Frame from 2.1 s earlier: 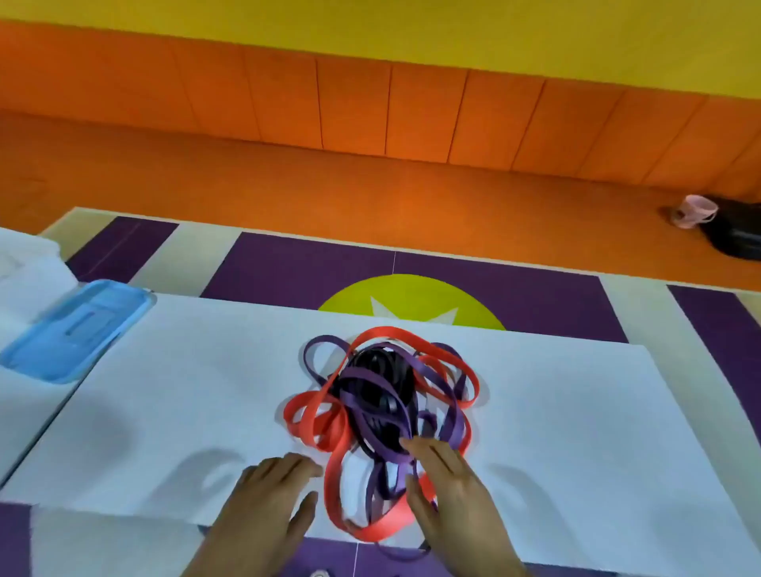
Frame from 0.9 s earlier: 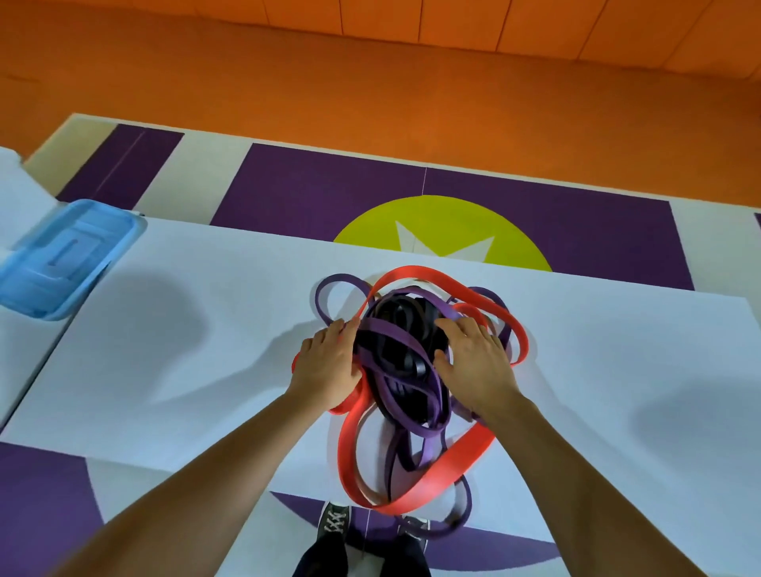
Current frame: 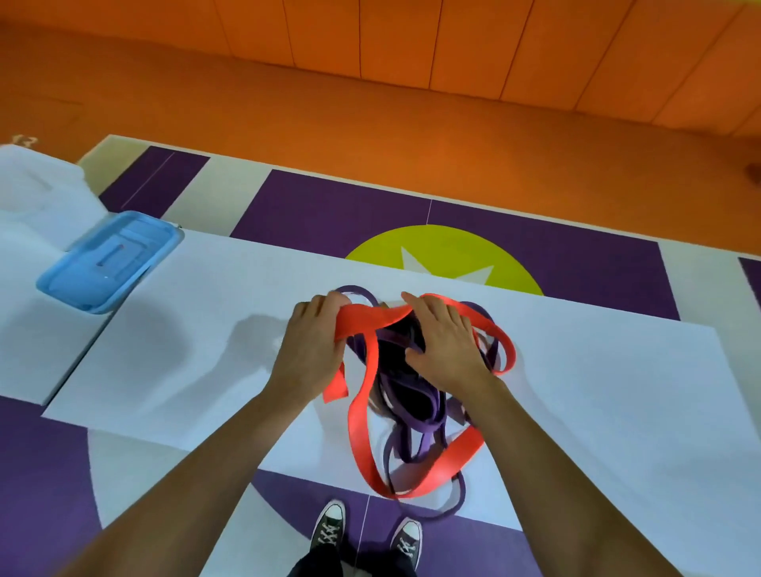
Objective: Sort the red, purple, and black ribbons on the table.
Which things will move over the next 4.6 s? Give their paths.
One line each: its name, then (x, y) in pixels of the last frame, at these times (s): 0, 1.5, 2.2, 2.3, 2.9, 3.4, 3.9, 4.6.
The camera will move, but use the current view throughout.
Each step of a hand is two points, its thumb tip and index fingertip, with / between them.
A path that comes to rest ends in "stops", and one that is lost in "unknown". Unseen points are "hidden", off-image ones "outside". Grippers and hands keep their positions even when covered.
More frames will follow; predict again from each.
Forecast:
red ribbon: (366, 324) (449, 344) (550, 320) (564, 303) (546, 360) outside (682, 452) (647, 464)
left hand: (335, 328)/(347, 312) (403, 224)/(417, 218) (426, 302)/(438, 277) (432, 302)/(445, 289) (530, 384)/(539, 314) outside/(750, 331) (654, 431)/(646, 394) (617, 499)/(626, 445)
right hand: (411, 355)/(409, 298) (423, 410)/(431, 384) (724, 301)/(717, 209) (725, 260)/(726, 185) (567, 307)/(574, 269) outside (718, 459)/(738, 435) (674, 475)/(708, 463)

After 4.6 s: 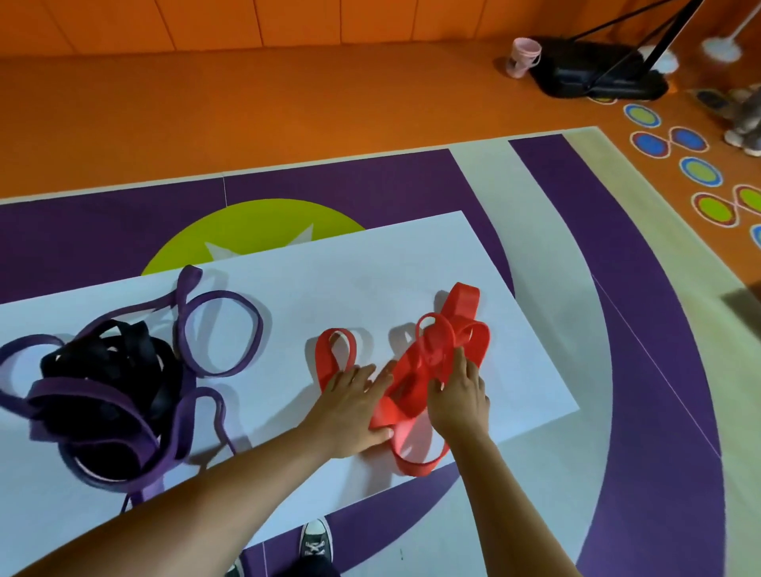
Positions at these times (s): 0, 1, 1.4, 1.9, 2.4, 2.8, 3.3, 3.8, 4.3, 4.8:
red ribbon: (419, 375) (356, 406) stops
purple ribbon: (95, 395) (95, 395) (95, 395) (92, 377) (122, 416) (146, 409) (130, 431) outside outside outside
left hand: (390, 431)/(390, 368) (178, 482)/(174, 441) (99, 548)/(120, 466) (44, 525)/(30, 449) (6, 482)/(9, 452) (71, 498)/(97, 438) (3, 488)/(10, 466) outside unknown
right hand: (434, 376)/(461, 346) (239, 425)/(251, 384) (133, 466)/(138, 433) (89, 422)/(94, 411) (113, 410)/(100, 379) (163, 466)/(151, 445) (137, 477)/(134, 424) (80, 421)/(92, 355) outside outside

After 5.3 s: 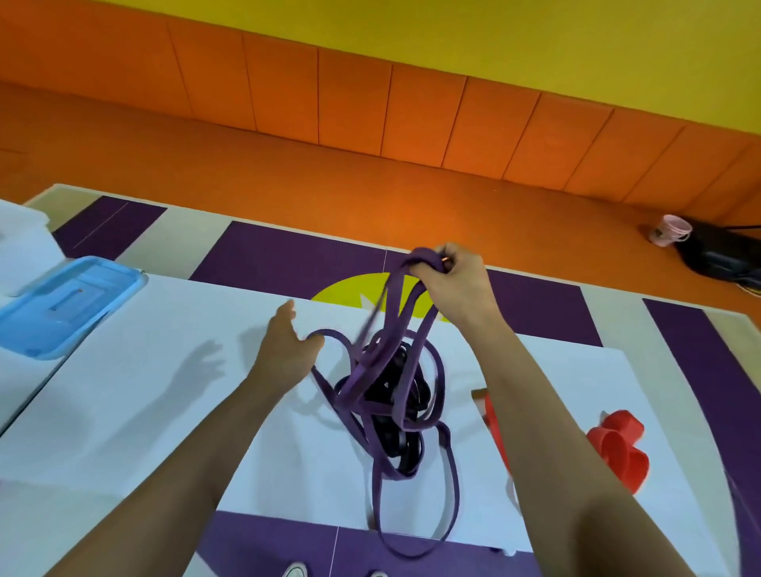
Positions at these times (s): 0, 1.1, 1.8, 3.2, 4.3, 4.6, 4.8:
purple ribbon: (395, 315) (336, 274) (368, 355) (128, 306) (168, 366) stops
purple ribbon: (380, 452) (380, 452) (380, 452) (380, 452) (380, 452) (380, 452) (377, 415)
left hand: (318, 334)/(295, 298) (328, 252)/(330, 248) (293, 311)/(286, 315) (125, 328)/(99, 311) (246, 402)/(240, 369) (317, 427)/(332, 389) (348, 422)/(367, 387)
right hand: (413, 265)/(426, 273) (344, 387)/(351, 361) (442, 322)/(420, 301) (140, 300)/(122, 285) (286, 392)/(287, 365) (351, 420)/(351, 387) (399, 438)/(406, 410)

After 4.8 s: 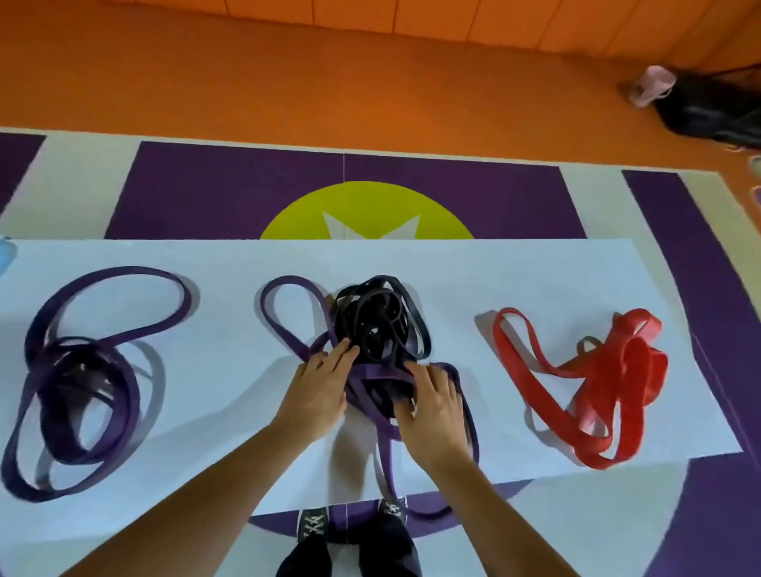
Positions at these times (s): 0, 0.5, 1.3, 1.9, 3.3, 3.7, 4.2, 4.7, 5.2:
purple ribbon: (375, 387) (361, 401) (394, 471) (376, 495) (373, 427) (360, 450) (360, 432) (382, 422) (374, 437)
wide black ribbon: (378, 327) (378, 327) (378, 327) (356, 344) (418, 301) (414, 313) (428, 297) stops
thin black ribbon: hidden hidden hidden hidden (356, 307) (358, 327) (369, 324) stops
left hand: (339, 391)/(353, 345) (330, 408)/(335, 382) (393, 492)/(399, 466) (342, 455)/(328, 409) (346, 430)/(344, 384) (365, 485)/(363, 436) (352, 474)/(355, 418) (358, 432)/(378, 373) (365, 445)/(369, 414)
right hand: (404, 402)/(408, 366) (458, 422)/(460, 401) (458, 424)/(495, 375) (358, 417)/(358, 343) (431, 331)/(443, 311) (394, 391)/(419, 369) (438, 325)/(442, 321) (447, 327)/(457, 296) (422, 355)/(417, 317)

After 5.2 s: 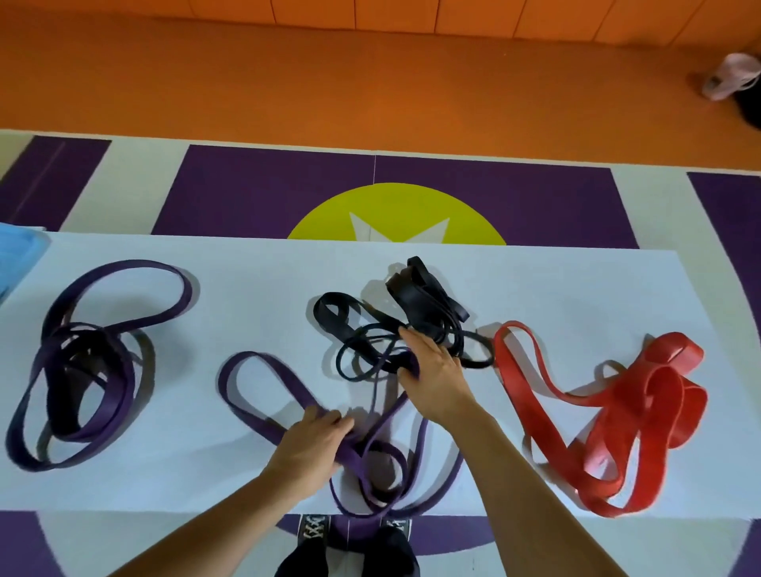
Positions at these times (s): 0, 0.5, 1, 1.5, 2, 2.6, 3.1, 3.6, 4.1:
purple ribbon: (363, 446) (337, 475) (344, 463) (272, 371) (103, 303) (144, 363) (125, 382) stops
thin black ribbon: (357, 331) (364, 346) (255, 359) (255, 359) (255, 359) (255, 359) (255, 359) (360, 340) (389, 345)
left hand: (338, 455)/(347, 423) (303, 510)/(317, 462) (286, 509)/(301, 466) (176, 418)/(181, 397) outside (74, 427)/(24, 400) (173, 409)/(158, 386) (343, 381)/(356, 353) (360, 355)/(358, 332)
right hand: (403, 366)/(403, 325) (419, 383)/(424, 355) (392, 457)/(394, 452) (244, 384)/(248, 381) (15, 305)/(17, 310) (84, 369)/(101, 337) (238, 380)/(250, 356) (406, 379)/(410, 360) (415, 322)/(443, 277)

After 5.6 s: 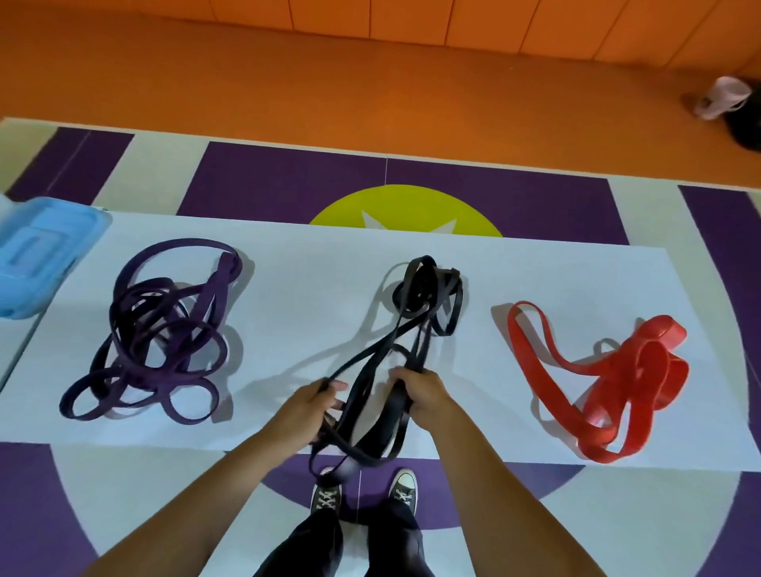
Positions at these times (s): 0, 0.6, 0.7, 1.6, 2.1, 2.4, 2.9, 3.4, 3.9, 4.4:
wide black ribbon: (392, 399) (438, 368) (441, 380) (445, 281) (426, 205) (411, 204) (454, 212) (426, 159) (419, 287) (351, 292)
thin black ribbon: (398, 327) (390, 319) (387, 318) (404, 360) stops
left hand: (334, 387)/(347, 396) (256, 340)/(263, 343) (274, 352)/(267, 358) (462, 219)/(463, 212) outside (286, 29)/(279, 15) (322, 289)/(315, 288) (444, 284)/(429, 253) (388, 316)/(383, 281) (317, 301)/(319, 252)
right hand: (389, 377)/(391, 377) (535, 322)/(538, 313) (531, 318)/(532, 306) (496, 193)/(454, 183) (404, 320)/(412, 325) (482, 317)/(464, 322) (469, 156)/(473, 131) (439, 50)/outside (502, 247)/(503, 260) (412, 303)/(422, 286)

